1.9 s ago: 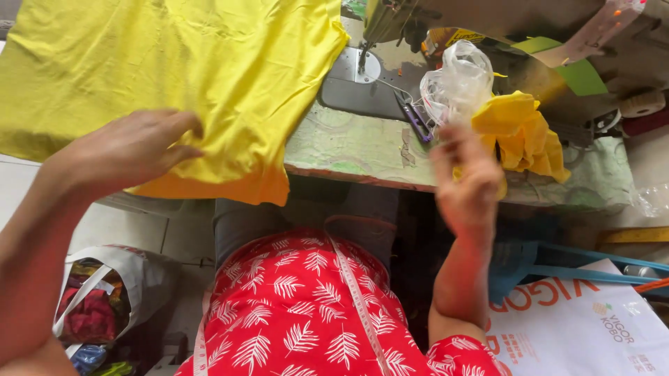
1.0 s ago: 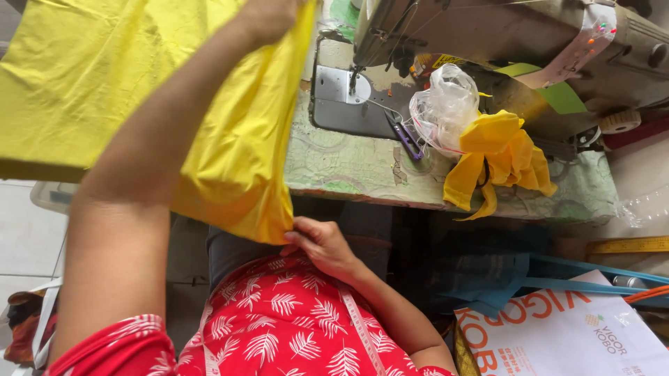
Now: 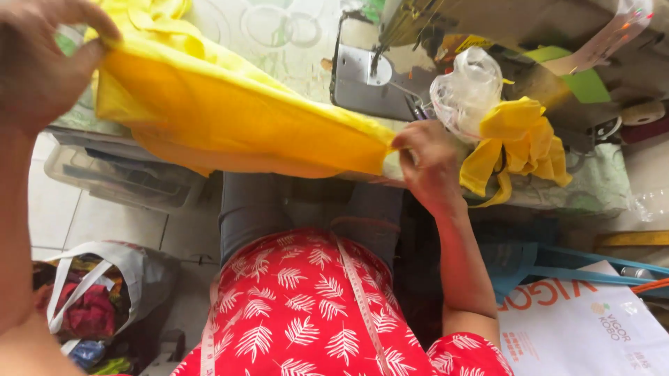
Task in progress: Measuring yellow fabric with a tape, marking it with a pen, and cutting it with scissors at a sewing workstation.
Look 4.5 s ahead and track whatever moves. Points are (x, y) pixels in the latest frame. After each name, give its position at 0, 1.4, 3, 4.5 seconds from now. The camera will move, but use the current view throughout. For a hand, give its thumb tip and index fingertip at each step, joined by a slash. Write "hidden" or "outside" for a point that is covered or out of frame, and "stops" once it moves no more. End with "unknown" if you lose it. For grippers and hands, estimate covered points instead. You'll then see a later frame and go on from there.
large yellow fabric: (230, 110) (202, 101) (288, 86) (279, 108)
left hand: (103, 40)/(111, 30) (303, 95)/(297, 100) (194, 11)/(177, 5) (200, 45)/(187, 28)
right hand: (400, 150)/(396, 145) (354, 119)/(354, 118) (479, 1)/outside (455, 47)/(451, 42)

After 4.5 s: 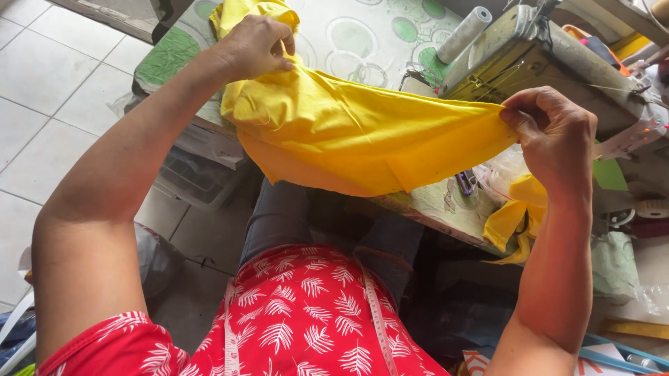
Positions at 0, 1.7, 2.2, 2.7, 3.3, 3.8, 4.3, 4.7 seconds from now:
large yellow fabric: (345, 131) (304, 49) (292, 112) (297, 91) (312, 78) (311, 100) (316, 105) (316, 94)
right hand: (507, 113)/(505, 109) (343, 102)/(327, 94) (351, 232)/(349, 226) (361, 245)/(359, 241) (419, 125)/(425, 122) (422, 127)/(429, 124) (425, 137)/(430, 135) (427, 136)/(435, 129)

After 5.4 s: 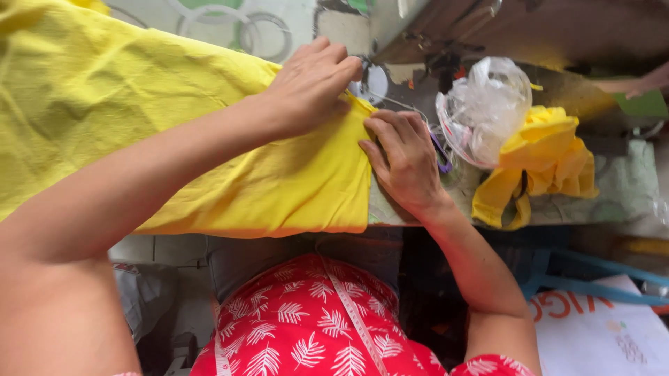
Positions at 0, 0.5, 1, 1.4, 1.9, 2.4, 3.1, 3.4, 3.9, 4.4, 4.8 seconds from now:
large yellow fabric: (172, 110) (116, 120) (91, 138) (95, 132) (101, 127) (107, 124) (158, 110) (166, 109) (171, 107) (182, 113) (193, 126)
left hand: (347, 106)/(353, 76) (356, 107)/(357, 86) (332, 108)/(337, 87) (327, 98)/(337, 88) (325, 85)/(321, 74) (314, 111)/(332, 108) (339, 84)/(339, 75) (338, 89)/(348, 80) (349, 94)/(344, 93) (350, 86)/(355, 86) (363, 131)/(359, 117)

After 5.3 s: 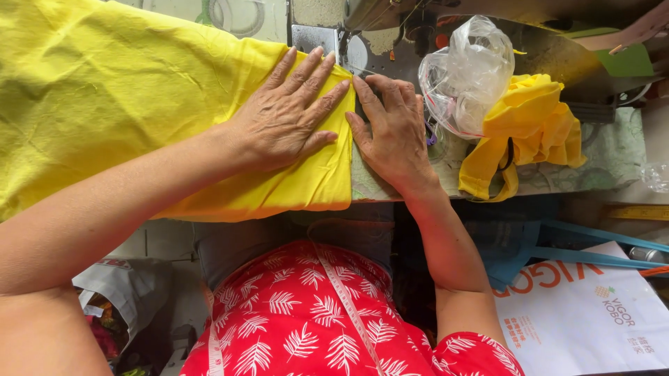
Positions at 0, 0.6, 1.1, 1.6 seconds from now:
large yellow fabric: (162, 104) (145, 117) stops
pink measuring tape: (346, 300) (346, 300) (348, 316) (408, 319)
left hand: (338, 138)/(349, 80) (346, 138)/(355, 87) (347, 134)/(354, 84) (352, 135)/(364, 84)
right hand: (349, 114)/(355, 79) (347, 265)/(349, 256) (304, 250)/(299, 243) (390, 219)/(391, 207)

